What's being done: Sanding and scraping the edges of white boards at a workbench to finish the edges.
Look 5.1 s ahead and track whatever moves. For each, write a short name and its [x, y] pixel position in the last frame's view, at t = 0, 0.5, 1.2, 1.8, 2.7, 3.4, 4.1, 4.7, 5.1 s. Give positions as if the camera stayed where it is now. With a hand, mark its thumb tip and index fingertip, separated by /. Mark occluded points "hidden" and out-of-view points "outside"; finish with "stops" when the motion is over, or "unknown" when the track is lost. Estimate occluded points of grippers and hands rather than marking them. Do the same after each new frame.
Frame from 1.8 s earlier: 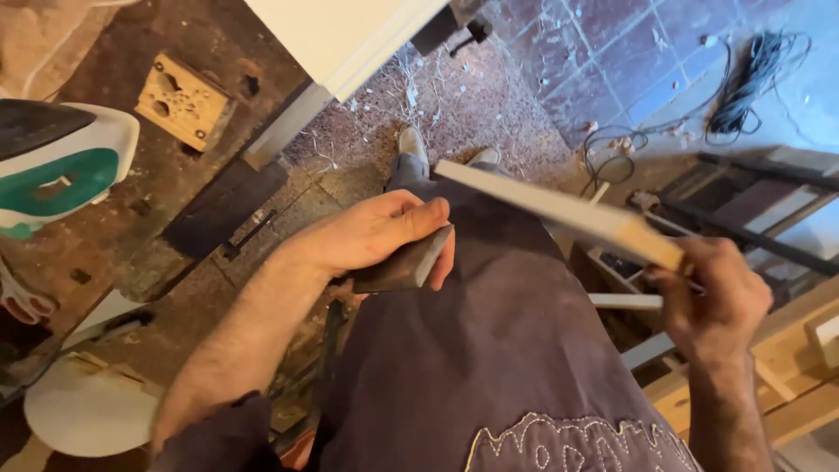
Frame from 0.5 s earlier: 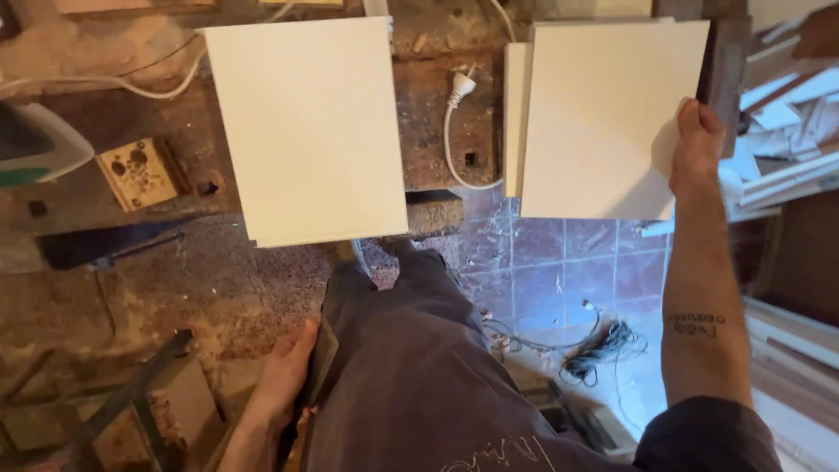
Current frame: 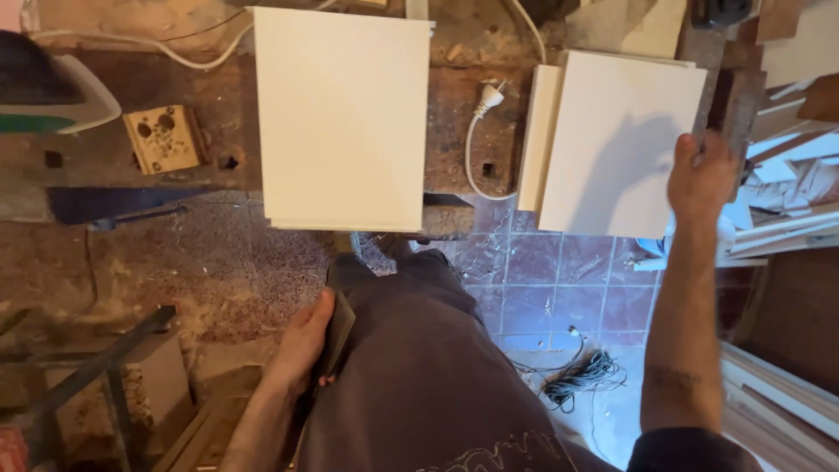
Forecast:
wide chisel with wooden handle: [334, 344] [279, 350] [103, 421] [149, 394] [99, 429] [229, 456] outside outside outside
white board: [341, 121] [381, 106] [407, 96] [439, 75] [447, 341] [469, 376] [468, 390] [410, 390] [389, 396]
left hand: [331, 287]/[343, 319] [313, 339]/[299, 348] [57, 395]/[131, 394] [120, 375]/[168, 388] [124, 396]/[113, 424] [258, 435]/[217, 451] [372, 463]/[369, 464] outside outside
right hand: [687, 135]/[692, 153] [394, 125]/[434, 120] [357, 139]/[407, 137] [409, 90]/[442, 97] [409, 369]/[429, 369] [473, 437]/[492, 470] outside outside outside

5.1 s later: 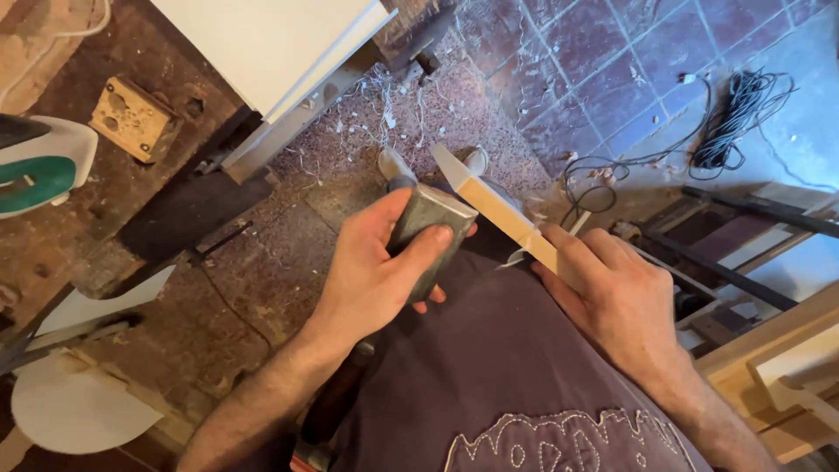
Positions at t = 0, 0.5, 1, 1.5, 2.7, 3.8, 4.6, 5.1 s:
wide chisel with wooden handle: [409, 269] [405, 271] [390, 244] [385, 177] [333, 308] [365, 307] [371, 318] [362, 299]
white board: [505, 220] [498, 220] [484, 218] [474, 227] [561, 143] [552, 149] [558, 156] [545, 166]
left hand: [447, 229]/[455, 221] [437, 230]/[442, 229] [430, 245]/[428, 257] [421, 175]/[419, 180] [348, 266]/[345, 257] [381, 259]/[386, 258] [387, 270]/[391, 276] [382, 273]/[356, 300]
right hand: [538, 270]/[549, 231] [533, 275]/[537, 231] [532, 269]/[519, 233] [515, 291]/[500, 242] [641, 36]/[663, 85] [650, 44]/[695, 97] [655, 51]/[690, 96] [618, 69]/[657, 103]

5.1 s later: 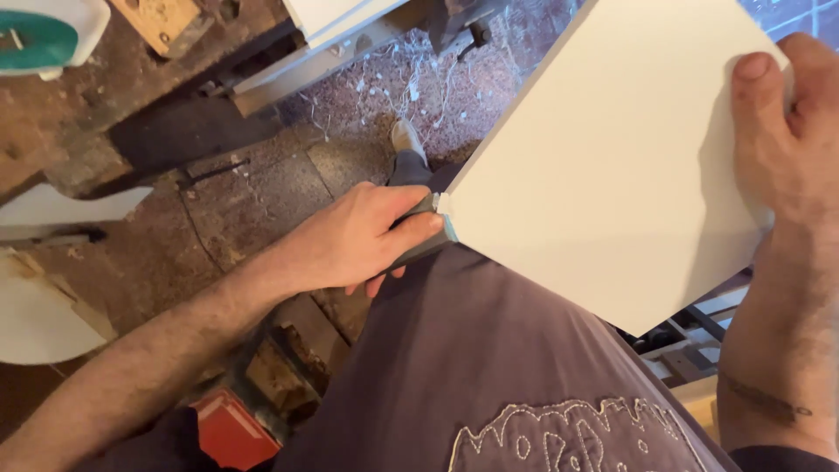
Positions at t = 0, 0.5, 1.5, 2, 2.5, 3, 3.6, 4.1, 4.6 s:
wide chisel with wooden handle: [406, 243] [450, 191] [498, 179] [480, 197] [482, 177] [479, 183] [460, 164] [406, 204] [397, 196]
white board: [623, 151] [625, 157] [644, 183] [565, 188] [565, 179] [565, 181] [556, 188] [582, 210] [578, 212]
left hand: [435, 220]/[401, 242] [504, 149]/[467, 186] [552, 122]/[555, 139] [525, 150]/[520, 167] [532, 122]/[531, 140] [532, 134]/[529, 153] [503, 174]/[481, 201] [493, 222]/[415, 245] [485, 240]/[407, 256]
right hand: [750, 56]/[767, 108] [739, 63]/[787, 112] [680, 262]/[742, 249] [590, 255]/[629, 259] [589, 247]/[630, 252] [588, 251]/[631, 258] [588, 265]/[620, 258] [617, 277]/[618, 265] [613, 272]/[613, 268]

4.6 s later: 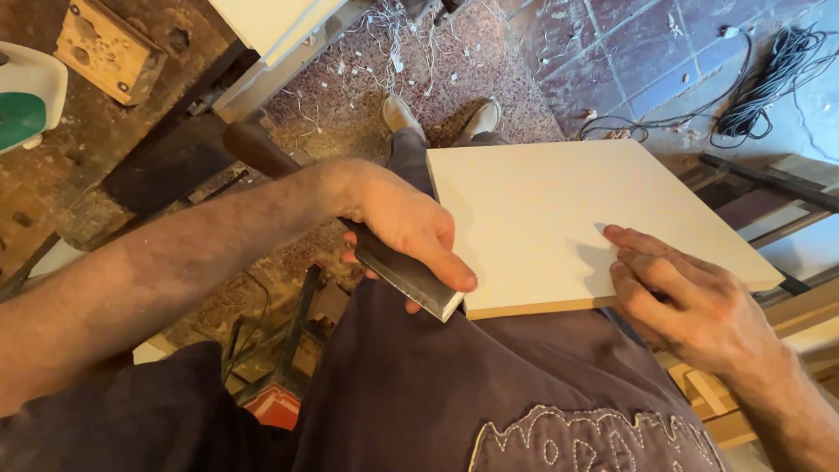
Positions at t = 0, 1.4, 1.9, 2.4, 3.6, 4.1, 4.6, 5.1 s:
wide chisel with wooden handle: [380, 256] [292, 268] [292, 208] [375, 77] [475, 21] outside [459, 88] [443, 80]
white board: [577, 226] [567, 144] outside outside outside outside outside outside
left hand: [477, 290]/[402, 311] [297, 218]/[409, 225] [280, 125]/[379, 151] outside/[443, 16] outside outside outside outside
right hand: [620, 290]/[620, 283] [680, 193]/[691, 197] outside outside unknown

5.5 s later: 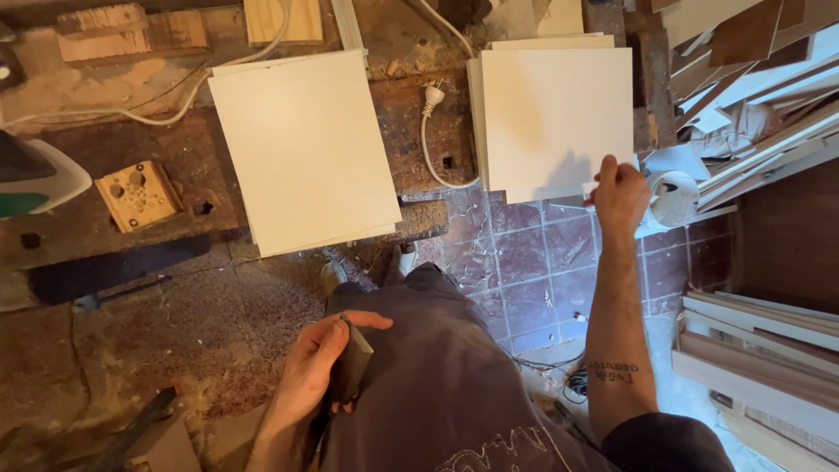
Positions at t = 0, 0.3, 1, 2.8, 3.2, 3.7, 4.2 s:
wide chisel with wooden handle: [347, 367] [309, 382] [175, 471] outside [191, 463] outside [234, 462]
white board: [558, 122] [549, 155] stops
white board: [304, 151] [304, 151] [317, 154] [370, 414] [401, 368] [393, 383] [403, 376]
left hand: [347, 318]/[388, 325] [301, 334]/[343, 343] [141, 430]/[200, 410] outside/[284, 455] [209, 391]/[230, 410] [238, 448]/[248, 438] [253, 438]/[260, 424]
right hand: [612, 160]/[595, 182] [448, 147]/[456, 166] [357, 127]/[388, 133] [464, 309]/[449, 274] [439, 291]/[469, 295] [435, 299]/[482, 333] [433, 296]/[482, 318]

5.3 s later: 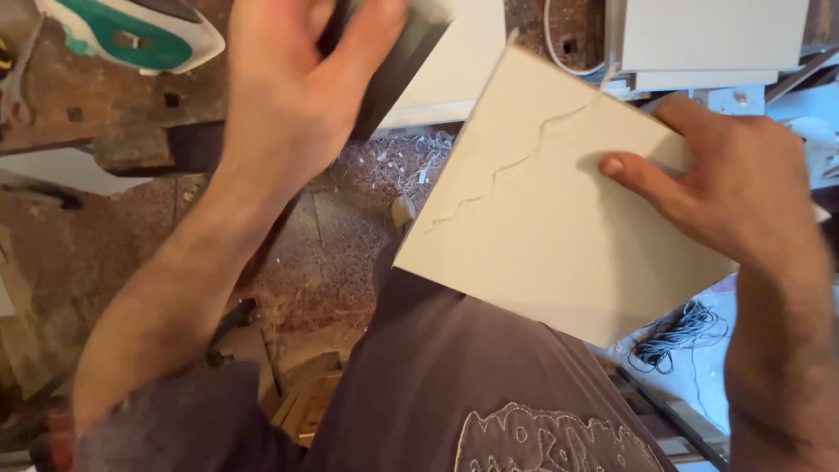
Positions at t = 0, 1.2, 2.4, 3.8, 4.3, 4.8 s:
wide chisel with wooden handle: hidden [449, 243] [399, 232] [385, 238] [400, 304] [404, 291]
white board: [564, 203] [526, 240] [520, 245] [578, 226] [596, 225] [588, 233]
right hand: [610, 163]/[662, 144] [553, 293]/[571, 271] [540, 303]/[552, 291] [624, 163]/[653, 187] [650, 161]/[675, 169] [643, 166]/[676, 186]

